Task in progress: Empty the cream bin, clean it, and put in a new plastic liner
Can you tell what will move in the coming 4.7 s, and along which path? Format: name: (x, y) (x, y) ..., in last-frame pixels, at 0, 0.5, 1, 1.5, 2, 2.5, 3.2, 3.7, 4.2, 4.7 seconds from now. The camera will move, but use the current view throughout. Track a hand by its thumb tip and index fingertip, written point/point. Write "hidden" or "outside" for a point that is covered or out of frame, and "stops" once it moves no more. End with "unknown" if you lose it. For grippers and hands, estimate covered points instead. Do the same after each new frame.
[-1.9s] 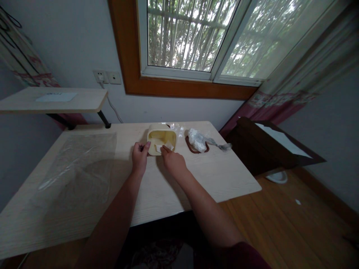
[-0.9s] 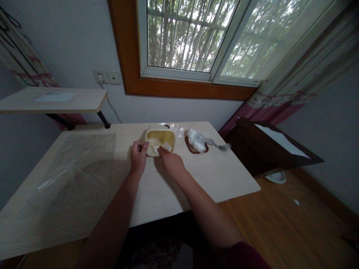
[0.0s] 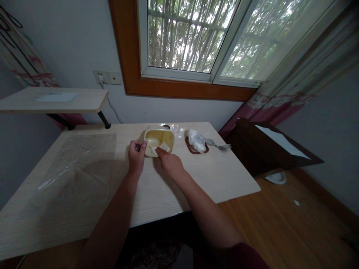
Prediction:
white wiping tissue: (161, 149) (161, 148) (161, 148) (161, 148) (158, 144) (151, 144) (161, 144) (159, 148) (163, 146) (163, 146)
left hand: (145, 142)/(141, 146) (143, 143)/(141, 146) (142, 143)/(141, 148) (144, 145)/(144, 147) (152, 147)/(148, 150) (146, 145)/(144, 149) (148, 146)/(146, 149) (147, 144)/(144, 147) (149, 143)/(147, 149) (147, 143)/(147, 149)
right hand: (162, 159)/(156, 150) (161, 159)/(155, 150) (160, 159)/(155, 150) (160, 159)/(155, 149) (156, 154)/(153, 145) (153, 161)/(150, 148) (165, 156)/(161, 149) (158, 157)/(154, 151) (161, 156)/(159, 149) (164, 155)/(161, 148)

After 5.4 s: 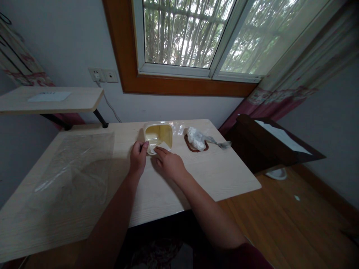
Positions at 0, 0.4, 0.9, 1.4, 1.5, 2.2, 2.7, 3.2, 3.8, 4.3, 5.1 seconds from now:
right hand: (158, 159)/(155, 149) (156, 161)/(153, 149) (163, 155)/(158, 148) (159, 156)/(157, 149) (159, 155)/(159, 149) (163, 160)/(157, 149) (164, 159)/(157, 148) (164, 158)/(158, 150) (164, 156)/(158, 149) (159, 161)/(156, 153) (155, 159)/(157, 157)

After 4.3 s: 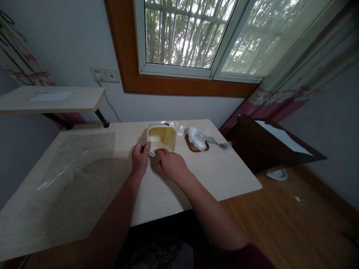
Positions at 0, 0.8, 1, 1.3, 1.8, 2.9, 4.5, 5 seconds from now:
white wiping tissue: (158, 148) (158, 148) (157, 148) (157, 144) (155, 139) stops
right hand: (160, 161)/(157, 152) (156, 159)/(158, 157) (154, 156)/(156, 155) (154, 152)/(156, 153) (152, 148)/(154, 148) (154, 147)/(157, 147) (156, 144)/(161, 141) (152, 145)/(154, 143)

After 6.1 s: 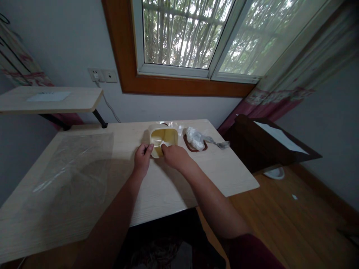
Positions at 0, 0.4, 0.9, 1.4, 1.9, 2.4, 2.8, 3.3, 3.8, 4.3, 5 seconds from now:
white wiping tissue: (161, 143) (161, 142) (160, 139) (159, 139) (157, 138) (157, 138) (164, 146) (164, 149) stops
right hand: (164, 153)/(163, 150) (157, 150)/(159, 148) (156, 145)/(159, 143) (156, 145)/(159, 143) (153, 145)/(154, 142) (152, 147)/(154, 144) (164, 155)/(163, 151) (164, 163)/(162, 154) (161, 164)/(159, 152) (161, 165)/(159, 152) (164, 160)/(159, 151)

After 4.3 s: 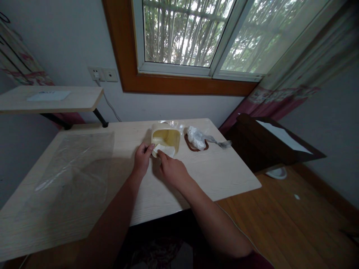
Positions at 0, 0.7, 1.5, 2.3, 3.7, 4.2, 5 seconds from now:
white wiping tissue: (164, 150) (164, 148) (164, 147) (164, 147) (163, 146) (164, 145) (167, 143)
right hand: (162, 165)/(159, 151) (165, 160)/(160, 151) (165, 158)/(159, 150) (166, 158)/(158, 150) (164, 158)/(157, 150) (163, 155)/(158, 148) (167, 156)/(163, 147)

